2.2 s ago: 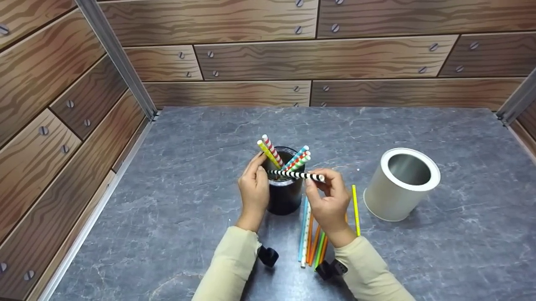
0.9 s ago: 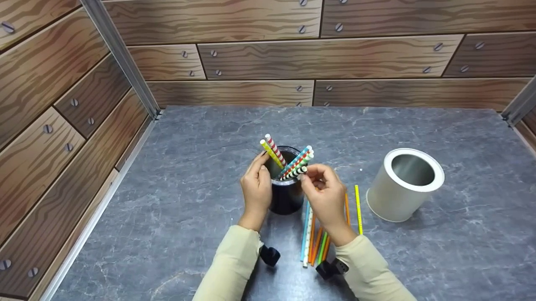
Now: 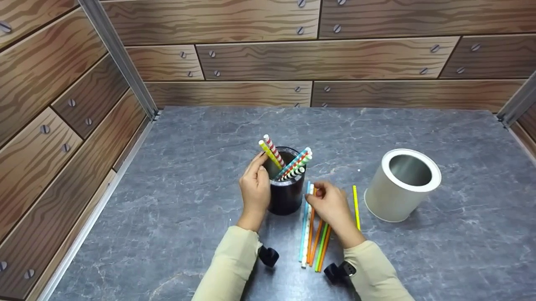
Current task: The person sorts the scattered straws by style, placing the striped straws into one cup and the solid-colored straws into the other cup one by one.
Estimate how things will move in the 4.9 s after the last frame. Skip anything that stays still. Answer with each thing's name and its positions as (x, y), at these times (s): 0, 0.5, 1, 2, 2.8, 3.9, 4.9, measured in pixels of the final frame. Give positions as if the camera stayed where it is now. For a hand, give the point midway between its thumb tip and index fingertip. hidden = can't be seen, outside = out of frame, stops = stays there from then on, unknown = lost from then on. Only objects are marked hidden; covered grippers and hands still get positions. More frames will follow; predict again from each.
white straw with pale green pattern: (307, 226) (307, 226) (304, 225) (304, 224) (305, 224) (310, 219) (312, 207)
right hand: (317, 193) (315, 200) (314, 201) (314, 198) (312, 199) (316, 195) (319, 182)

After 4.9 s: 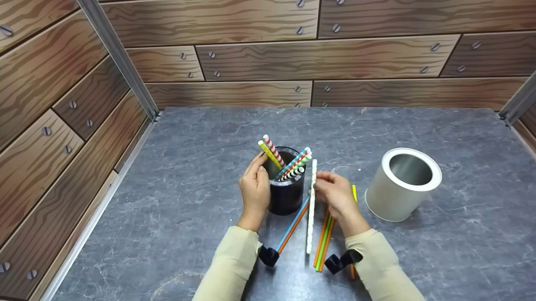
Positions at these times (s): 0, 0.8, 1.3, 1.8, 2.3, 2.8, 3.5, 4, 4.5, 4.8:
white straw with pale green pattern: (312, 207) (318, 188) (329, 169) (337, 162) (333, 160) (318, 161) (307, 165) (303, 166) (298, 161) (299, 160)
right hand: (319, 182) (330, 166) (350, 157) (360, 156) (352, 157) (334, 161) (322, 166) (317, 168) (309, 163) (310, 162)

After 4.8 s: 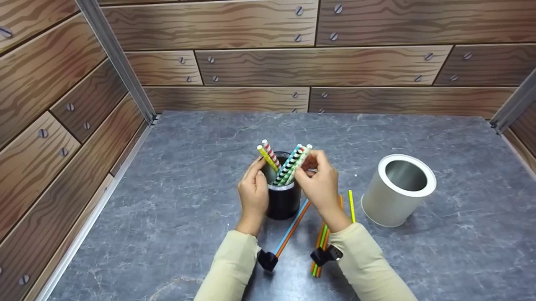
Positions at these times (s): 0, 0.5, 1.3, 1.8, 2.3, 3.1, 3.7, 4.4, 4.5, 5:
solid blue straw: (293, 223) (293, 223) (293, 223) (293, 223) (293, 223) (301, 212) (312, 231) (325, 234) (326, 235) (330, 240)
solid orange straw: (295, 226) (295, 226) (295, 226) (295, 226) (295, 226) (305, 213) (316, 236) (343, 240) stops
left hand: (271, 169) (271, 169) (270, 169) (269, 167) (287, 176) (307, 224) (318, 225) (334, 216) (336, 217) (343, 221)
right hand: (308, 168) (310, 168) (335, 174) (367, 173) (393, 170) (432, 173) (429, 178) (435, 182) stops

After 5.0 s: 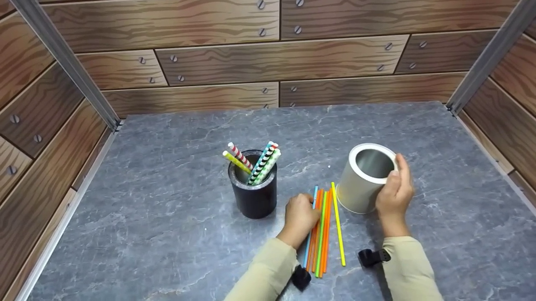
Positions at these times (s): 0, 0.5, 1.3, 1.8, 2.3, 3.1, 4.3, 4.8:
solid blue straw: (309, 232) (313, 229) (311, 221) (312, 210) (323, 201) (335, 153) (366, 160) (373, 165)
left hand: (320, 213) (323, 213) (318, 202) (316, 192) (328, 187) (338, 154) (372, 169) (377, 173)

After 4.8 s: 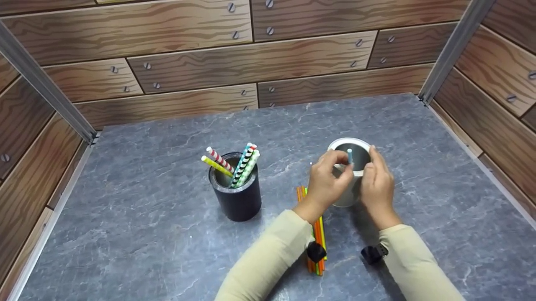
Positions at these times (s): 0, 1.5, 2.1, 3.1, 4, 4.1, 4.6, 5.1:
solid blue straw: (350, 159) (352, 146) stops
solid orange straw: (300, 196) (300, 196) (300, 196) (301, 229) (298, 229) (297, 230) (297, 229) (299, 223)
left hand: (354, 166) (339, 167) (308, 187) (303, 200) (304, 201) (303, 201) (304, 198) (302, 192)

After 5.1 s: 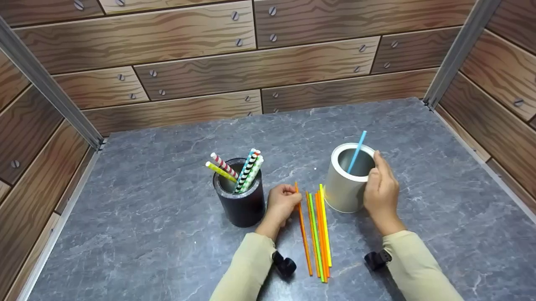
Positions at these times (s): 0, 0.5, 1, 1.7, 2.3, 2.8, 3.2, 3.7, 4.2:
solid orange straw: (303, 229) (308, 219) (312, 200) (311, 172) (313, 162) (327, 166) (336, 168) (341, 168) (344, 170)
left hand: (306, 198) (305, 190) (303, 177) (292, 161) (299, 163) (319, 168) (329, 171) (334, 171) (341, 172)

